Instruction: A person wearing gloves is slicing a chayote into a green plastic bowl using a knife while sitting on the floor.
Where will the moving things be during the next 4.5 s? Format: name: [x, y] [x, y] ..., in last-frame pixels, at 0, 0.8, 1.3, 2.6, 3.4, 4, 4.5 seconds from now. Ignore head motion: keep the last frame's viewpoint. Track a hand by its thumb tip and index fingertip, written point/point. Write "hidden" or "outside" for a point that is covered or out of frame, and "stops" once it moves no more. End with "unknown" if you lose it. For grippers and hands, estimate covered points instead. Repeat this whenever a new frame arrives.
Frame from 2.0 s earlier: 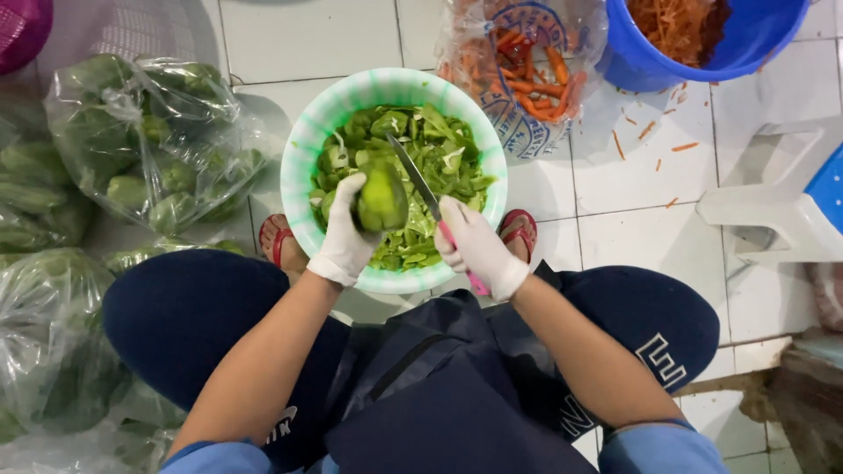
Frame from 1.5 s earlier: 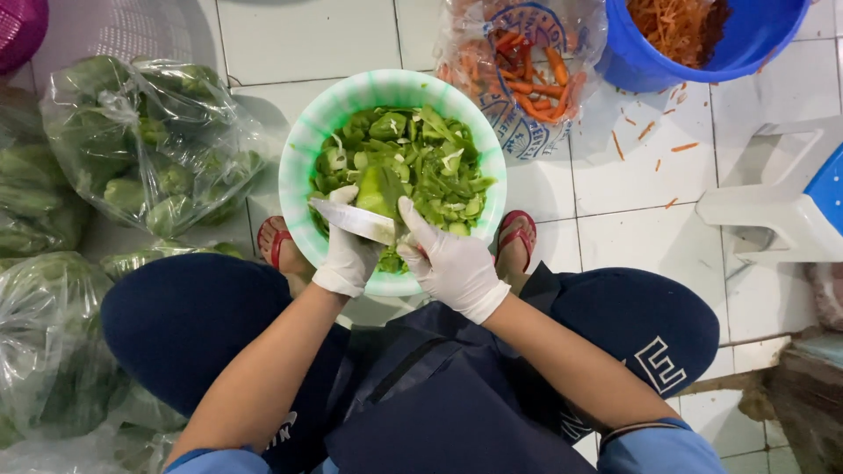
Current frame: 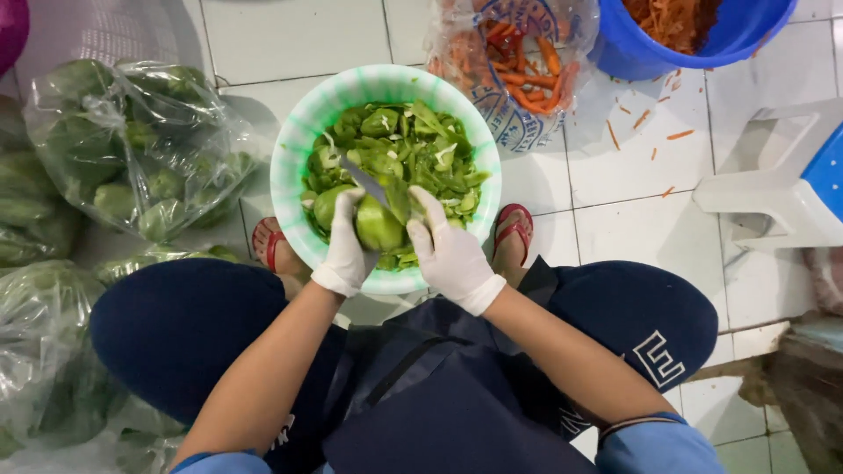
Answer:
green chayote: [381, 220] [377, 215] [369, 202] [378, 200] [381, 211] [381, 206] [405, 223]
pink-handled knife: [395, 211] [391, 219] [410, 197] [387, 212] [391, 202] [402, 216] [431, 174]
left hand: [366, 189]/[381, 185] [374, 198]/[384, 183] [348, 177]/[363, 175] [355, 174]/[371, 172] [367, 187]/[378, 177] [377, 190]/[381, 179] [401, 215]/[392, 186]
right hand: [414, 227]/[413, 189] [400, 230]/[400, 179] [422, 211]/[420, 175] [396, 228]/[398, 191] [404, 226]/[397, 178] [411, 228]/[417, 176] [443, 177]/[432, 160]

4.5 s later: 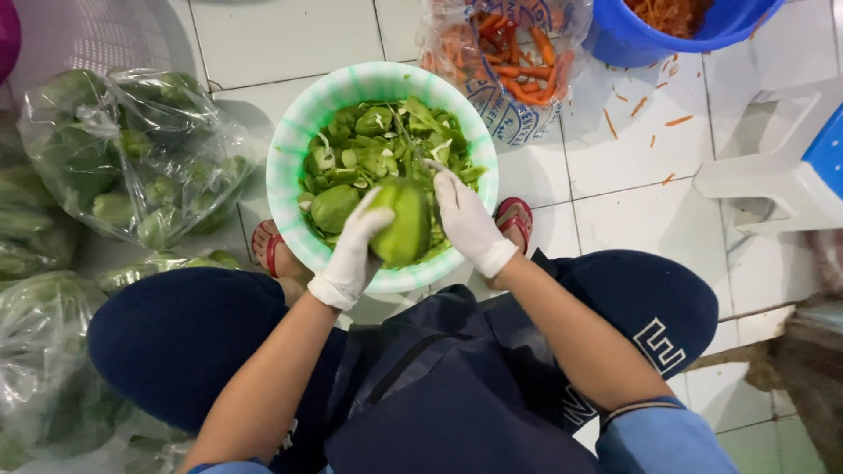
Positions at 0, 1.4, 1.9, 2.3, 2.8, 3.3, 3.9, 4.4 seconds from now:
green chayote: [399, 221] [362, 192] [369, 200] [367, 200] [373, 216] [394, 218] [370, 197] [370, 202]
pink-handled knife: [424, 171] [379, 216] [383, 208] [383, 209] [393, 197] [421, 184] [400, 221] [395, 209]
left hand: [394, 214]/[386, 184] [339, 156]/[358, 170] [345, 170]/[366, 172] [348, 173]/[365, 178] [362, 181]/[375, 189] [387, 197]/[395, 190] [354, 180]/[366, 179] [359, 185]/[364, 172]
right hand: [436, 174]/[425, 157] [397, 228]/[391, 186] [398, 228]/[395, 184] [403, 225]/[396, 175] [406, 218]/[403, 170] [433, 181]/[425, 164] [408, 232]/[405, 186] [409, 227]/[405, 178]

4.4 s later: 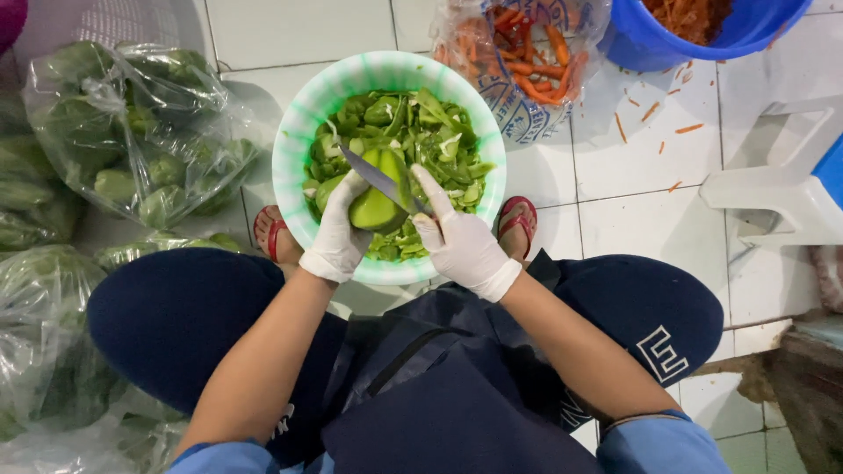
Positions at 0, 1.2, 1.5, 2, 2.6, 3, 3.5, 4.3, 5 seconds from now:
green chayote: [378, 192] [397, 203] [402, 206] [386, 186] [385, 190] [387, 197] [393, 202] [396, 213] [378, 189]
pink-handled knife: [404, 200] [415, 171] [448, 185] [398, 221] [400, 201] [399, 192] [405, 181] [446, 179] [389, 220]
left hand: [368, 175]/[373, 161] [408, 201]/[397, 161] [407, 197]/[405, 166] [367, 163]/[381, 165] [375, 158]/[385, 157] [382, 166]/[390, 163] [400, 196]/[392, 164] [405, 223]/[393, 177] [354, 166]/[374, 158]
right hand: [417, 219]/[415, 169] [427, 190]/[425, 174] [457, 161]/[448, 168] [405, 232]/[409, 178] [409, 216]/[419, 165] [403, 210]/[415, 171] [423, 210]/[418, 165] [455, 148]/[464, 204] [400, 232]/[393, 181]

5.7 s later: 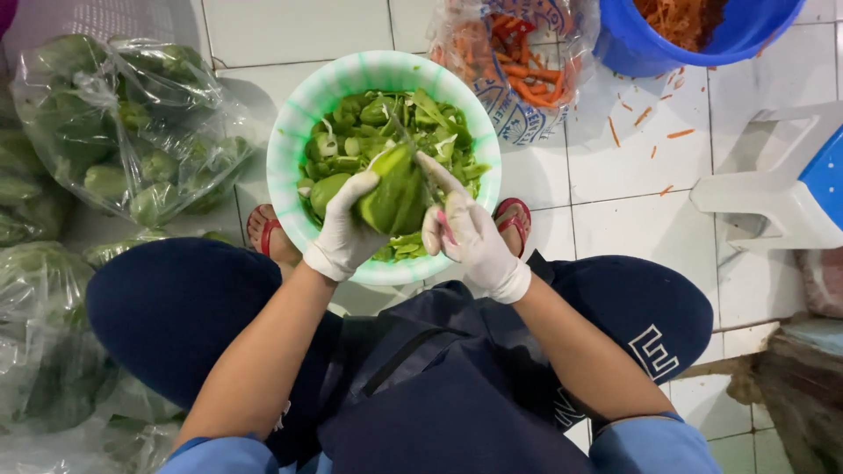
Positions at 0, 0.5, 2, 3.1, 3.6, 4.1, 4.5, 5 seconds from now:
green chayote: [393, 192] [376, 173] [379, 184] [393, 204] [360, 185] [366, 178] [367, 184] [366, 191]
pink-handled knife: [427, 182] [391, 217] [389, 198] [407, 166] [387, 221] [377, 203] [377, 205] [377, 197]
left hand: [380, 175]/[399, 153] [358, 138]/[377, 134] [364, 157]/[372, 141] [392, 172]/[388, 154] [337, 151]/[353, 151] [354, 148]/[374, 154] [360, 154]/[375, 155] [359, 159]/[368, 155]
right hand: [451, 193]/[419, 155] [397, 233]/[397, 178] [401, 216]/[399, 182] [404, 180]/[404, 174] [389, 229]/[399, 173] [392, 223]/[397, 187] [393, 225]/[391, 181] [396, 224]/[392, 181]

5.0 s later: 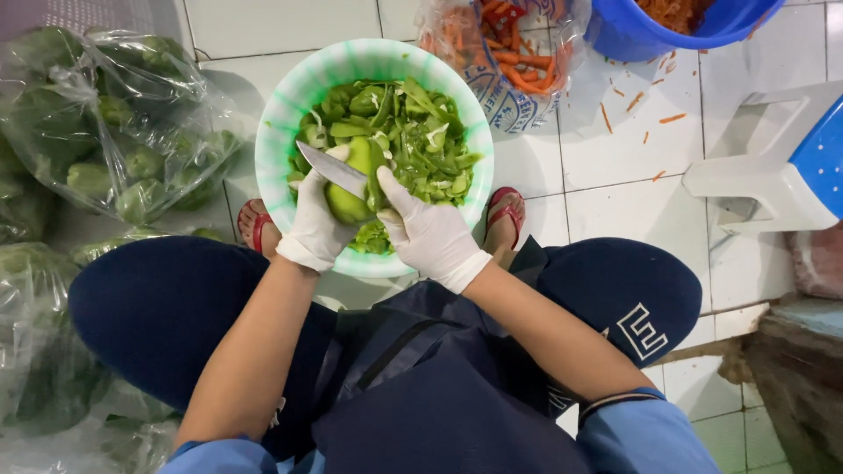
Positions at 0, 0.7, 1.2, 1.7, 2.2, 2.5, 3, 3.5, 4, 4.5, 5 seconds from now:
green chayote: [356, 183] [365, 198] [366, 191] [367, 196] [369, 205] [369, 207] [371, 219] [374, 228] [358, 180] stops
pink-handled knife: [367, 190] [383, 186] [402, 174] [387, 212] [375, 199] [376, 198] [378, 202] [413, 194] [384, 220] stops
left hand: [347, 151]/[357, 147] [363, 165]/[368, 158] [381, 197]/[360, 161] [401, 225]/[377, 171] [376, 233]/[361, 171] [397, 243]/[379, 194] [385, 256]/[383, 205] [392, 272]/[397, 193] [347, 161]/[355, 154] [346, 162]/[362, 161] [346, 157]/[354, 153]
right hand: [387, 217]/[382, 173] [392, 205]/[391, 145] [413, 196]/[416, 141] [387, 223]/[393, 167] [384, 209]/[386, 176] [387, 213]/[383, 171] [392, 221]/[388, 180] [414, 184]/[407, 196] [389, 233]/[390, 173] stops

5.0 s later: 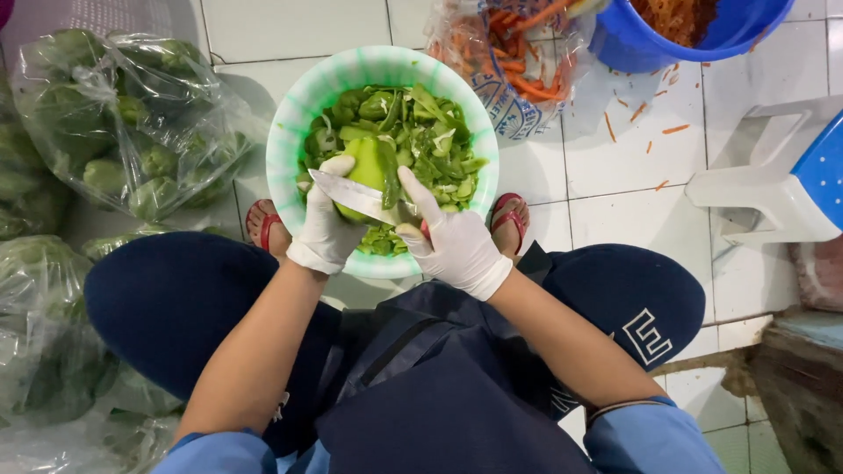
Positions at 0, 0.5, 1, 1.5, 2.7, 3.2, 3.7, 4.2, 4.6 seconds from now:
green chayote: [366, 179] [389, 213] [374, 192] [396, 221] [380, 201] [384, 203] [386, 206] [392, 189] [400, 199]
pink-handled knife: [393, 215] [406, 172] [404, 214] [417, 178] [400, 192] [445, 162] [419, 170] [427, 173] [421, 164]
left hand: [357, 154]/[364, 150] [389, 198]/[396, 163] [367, 170]/[375, 157] [397, 212]/[404, 181] [385, 179]/[388, 166] [375, 184]/[386, 171] [374, 184]/[392, 180] [374, 166]/[389, 162] [424, 234]/[403, 161]
right hand: [401, 226]/[404, 170] [417, 202]/[414, 174] [410, 224]/[409, 167] [430, 191]/[417, 166] [407, 206]/[408, 156] [458, 155]/[436, 189] [431, 180]/[426, 149] [404, 199]/[415, 168] [403, 237]/[411, 164]

